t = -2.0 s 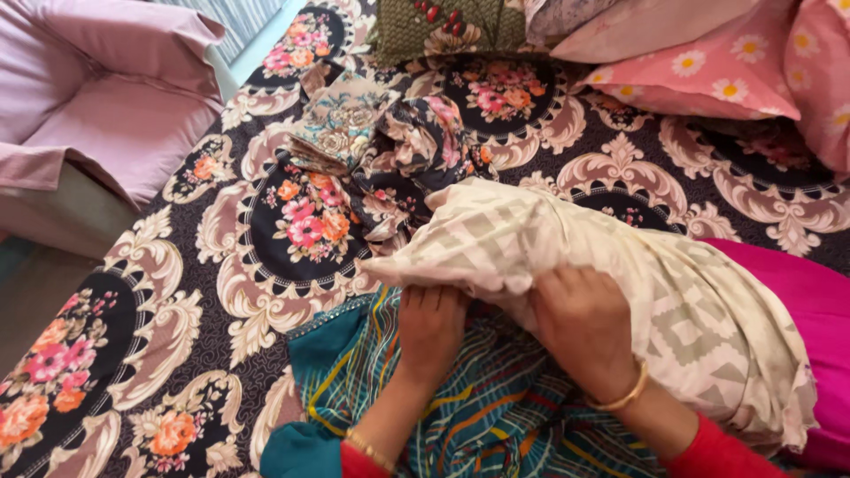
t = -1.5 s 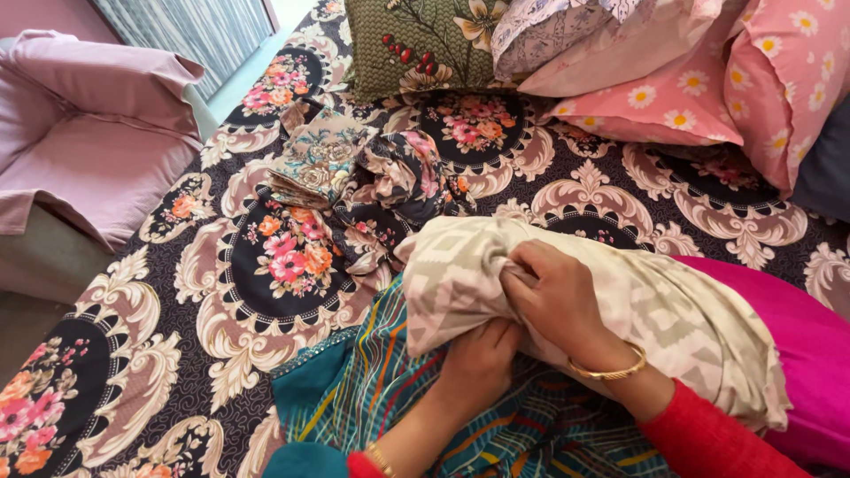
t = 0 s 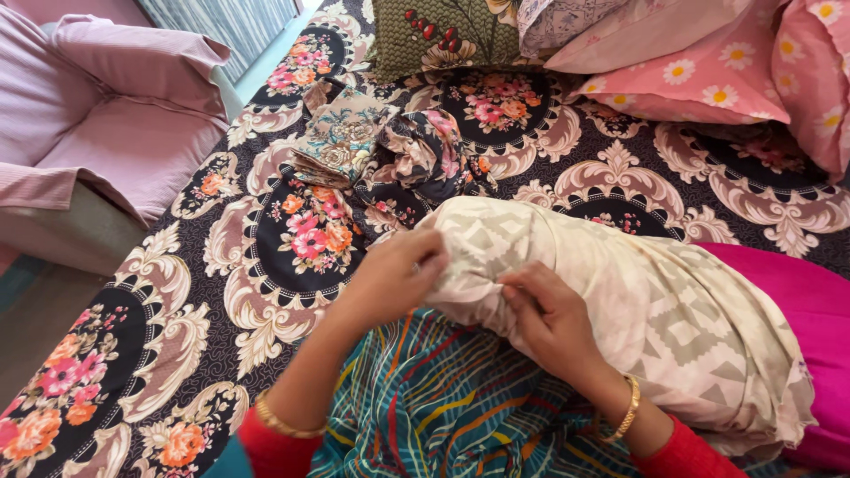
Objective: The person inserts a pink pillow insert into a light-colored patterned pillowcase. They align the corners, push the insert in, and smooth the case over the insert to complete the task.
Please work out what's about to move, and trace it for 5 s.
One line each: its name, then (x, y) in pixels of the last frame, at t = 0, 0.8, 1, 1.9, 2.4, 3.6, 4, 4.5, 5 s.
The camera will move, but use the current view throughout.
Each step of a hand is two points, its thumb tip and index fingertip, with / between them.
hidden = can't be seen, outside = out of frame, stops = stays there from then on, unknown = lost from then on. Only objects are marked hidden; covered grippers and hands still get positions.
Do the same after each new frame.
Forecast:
cream patterned pillowcase: (618, 305) (618, 306) (618, 304) (608, 291) (598, 293) (629, 300) (611, 314) (570, 285) (546, 330)
bright pink pillow insert: (804, 319) (789, 317) (795, 311) (820, 320) (819, 319) outside outside (820, 298) outside
left hand: (439, 262)/(439, 259) (442, 293)/(443, 259) (442, 273)/(437, 249) (430, 286)/(437, 251) (454, 301)/(452, 246) (612, 312)/(602, 306) (537, 263)/(499, 208) (546, 334)/(546, 281) (493, 222)/(495, 190)
right hand: (508, 291)/(503, 284) (485, 275)/(481, 261) (488, 291)/(514, 271) (592, 327)/(612, 330) (621, 310)/(631, 317) (691, 307)/(706, 311) (662, 287)/(677, 283) (548, 194)/(546, 201) (559, 208)/(559, 214)

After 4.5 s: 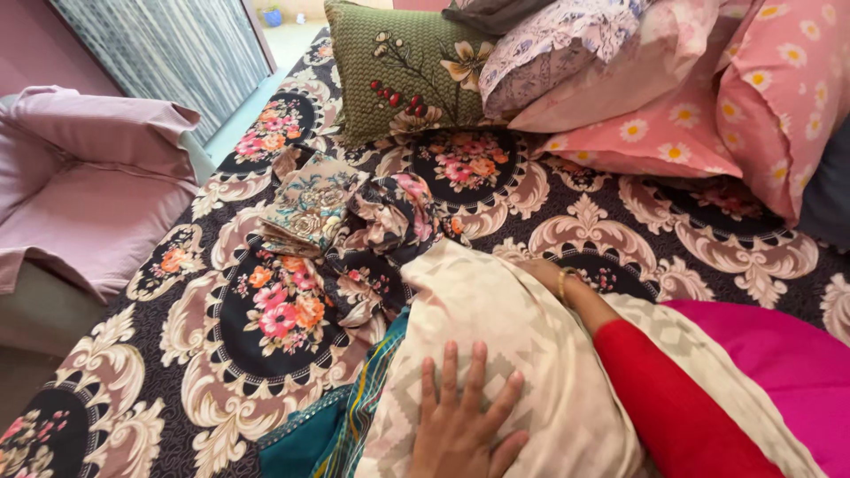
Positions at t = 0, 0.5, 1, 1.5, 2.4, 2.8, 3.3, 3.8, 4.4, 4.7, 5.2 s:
cream patterned pillowcase: (545, 365) (524, 436) outside (543, 454) (528, 410) (558, 252) (447, 321) (450, 321) (477, 336) stops
bright pink pillow insert: (784, 372) (831, 421) outside outside (820, 430) outside (654, 410) (662, 402) (702, 401) (700, 410) (691, 410)
left hand: (524, 436)/(518, 377) (456, 327)/(456, 294) (470, 318)/(484, 300) (458, 296)/(438, 294) (455, 260)/(439, 258) (498, 111)/(467, 140) (359, 327)/(347, 332) (482, 394)/(477, 395) (593, 459)/(577, 463) (429, 398)/(414, 420) (488, 430)/(485, 431)
right hand: (513, 264)/(512, 269) (523, 297)/(524, 299) (516, 341)/(528, 345) (554, 311)/(545, 319) (579, 294)/(601, 301) outside outside/(515, 471) (568, 381)/(563, 412) (605, 368)/(604, 364) (606, 370)/(624, 370) (608, 363)/(635, 358)

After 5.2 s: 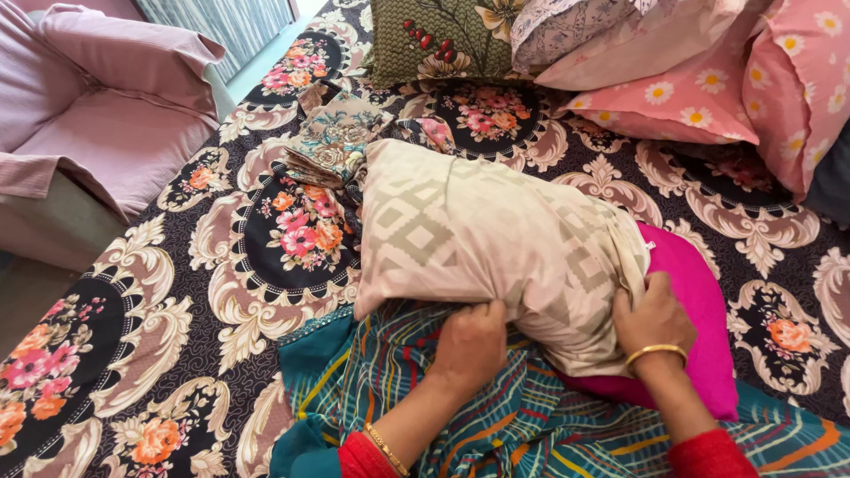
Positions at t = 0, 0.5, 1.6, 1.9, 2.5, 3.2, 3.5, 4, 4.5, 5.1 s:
cream patterned pillowcase: (498, 246) (462, 244) (656, 205) (571, 200) (462, 209) (462, 190) (455, 194) (487, 213) (484, 229) (496, 231)
bright pink pillow insert: (691, 319) (656, 290) (672, 375) (697, 282) (641, 270) (617, 246) (610, 239) (638, 255) (651, 282) (656, 283)
left hand: (500, 323)/(497, 323) (574, 393)/(559, 395) (594, 222)/(594, 202) (704, 183)/(713, 106) (377, 222)/(367, 215) (394, 214)/(384, 207) (418, 264)/(406, 251) (476, 294)/(471, 276) (457, 304)/(453, 309) (470, 296)/(468, 297)
right hand: (618, 281)/(644, 281) (516, 220)/(524, 225) (640, 285)/(648, 285) (614, 278)/(622, 273) (498, 227)/(529, 231) (433, 207)/(427, 201) (422, 222)/(419, 217) (502, 248)/(502, 240) (462, 207)/(473, 244) (468, 209)/(475, 244)

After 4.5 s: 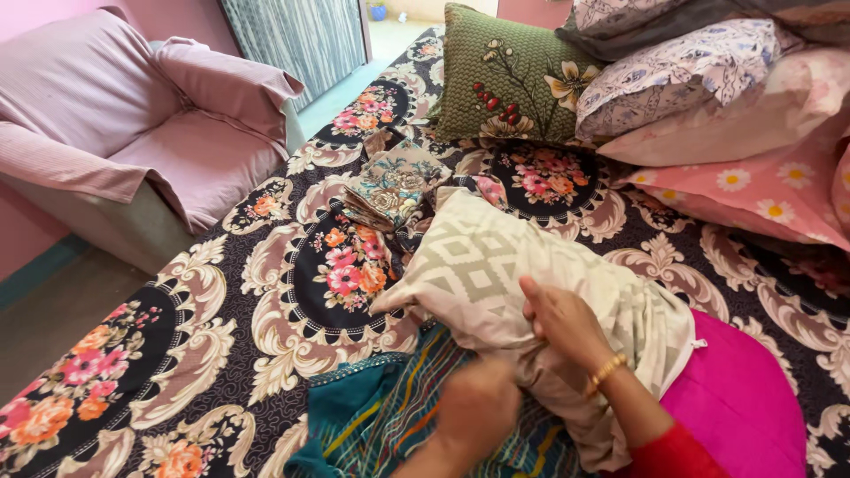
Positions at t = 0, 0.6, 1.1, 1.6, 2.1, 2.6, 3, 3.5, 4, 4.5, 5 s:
bright pink pillow insert: (737, 398) (740, 397) (739, 404) (739, 404) (746, 400) (746, 397) (739, 392) (752, 383) (743, 360) (741, 345) (754, 381)
left hand: (509, 382)/(504, 388) (521, 373)/(519, 373) (513, 358)/(505, 363) (479, 261)/(474, 228) (471, 288)/(462, 263) (443, 326)/(452, 302) (466, 373)/(475, 361) (453, 340)/(440, 337) (452, 335)/(444, 343) (462, 340)/(454, 343) (513, 324)/(491, 331)
right hand: (524, 279)/(529, 317) (527, 279)/(529, 316) (546, 274)/(544, 288) (559, 268)/(552, 280) (547, 271)/(550, 284) (504, 296)/(496, 288) (489, 315)/(473, 306) (482, 297)/(474, 284) (485, 301)/(474, 284) (497, 312)/(490, 301) (614, 259)/(638, 254)

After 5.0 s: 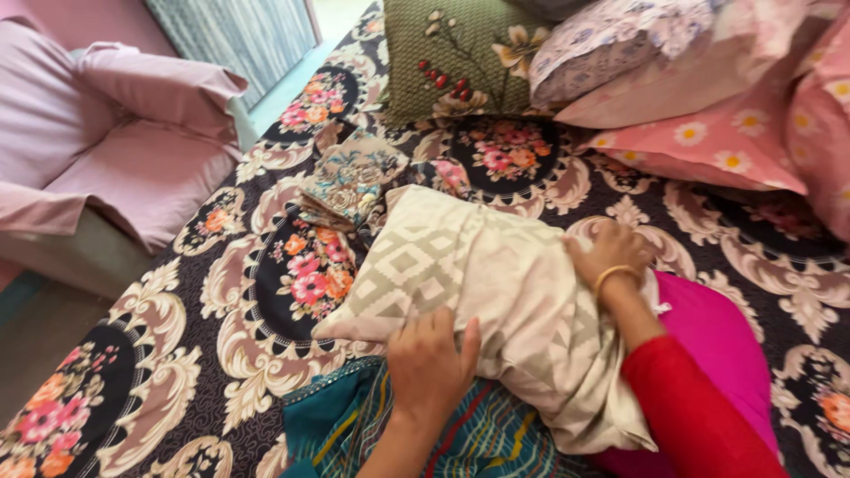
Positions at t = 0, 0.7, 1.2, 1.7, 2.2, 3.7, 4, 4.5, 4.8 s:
cream patterned pillowcase: (498, 292) (520, 308) (524, 318) (534, 357) (580, 396) (543, 340) (596, 423) (621, 362) (683, 399)
bright pink pillow insert: (711, 358) outside outside outside outside outside outside outside outside
left hand: (469, 326)/(448, 335) (481, 283)/(445, 274) (442, 247)/(430, 248) (531, 437)/(528, 427) (523, 446)/(527, 405) (502, 199)/(533, 184) (675, 263)/(699, 281) (739, 208)/(728, 222) (750, 325)/(744, 304)
right hand: (576, 242)/(600, 235) (666, 387)/(693, 390) (642, 417)/(682, 432) (776, 340)/(777, 321) (610, 249)/(589, 257) (719, 260)/(707, 268) (827, 327)/(804, 312) (838, 309)/(804, 324) outside/(833, 386)

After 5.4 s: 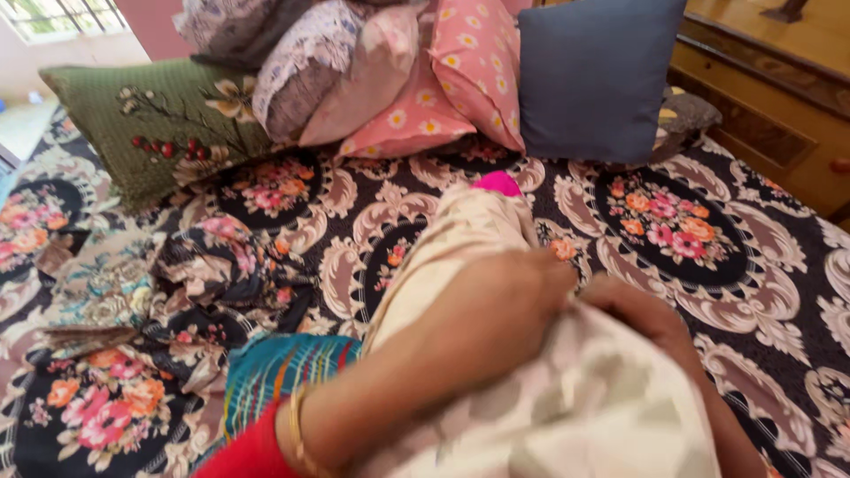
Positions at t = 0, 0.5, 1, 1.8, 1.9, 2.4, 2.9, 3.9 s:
cream patterned pillowcase: (511, 358) (461, 354) (374, 335) (371, 346) (372, 351) (394, 336) (457, 350) (359, 377)
bright pink pillow insert: (497, 185) (516, 230) (468, 215) (461, 222) (462, 224) (464, 221) (481, 226) (469, 257)
left hand: (554, 305)/(550, 296) (511, 238)/(504, 222) (423, 231)/(416, 239) (415, 265)/(409, 262) (414, 265)/(411, 262) (382, 261)/(390, 251) (468, 312)/(451, 305) (397, 283)/(397, 256)
right hand: (578, 311)/(568, 306) (528, 263)/(538, 247) (416, 265)/(420, 251) (446, 319)/(448, 324) (432, 318)/(448, 325) (444, 275)/(425, 266) (530, 336)/(513, 326) (442, 319)/(442, 309)

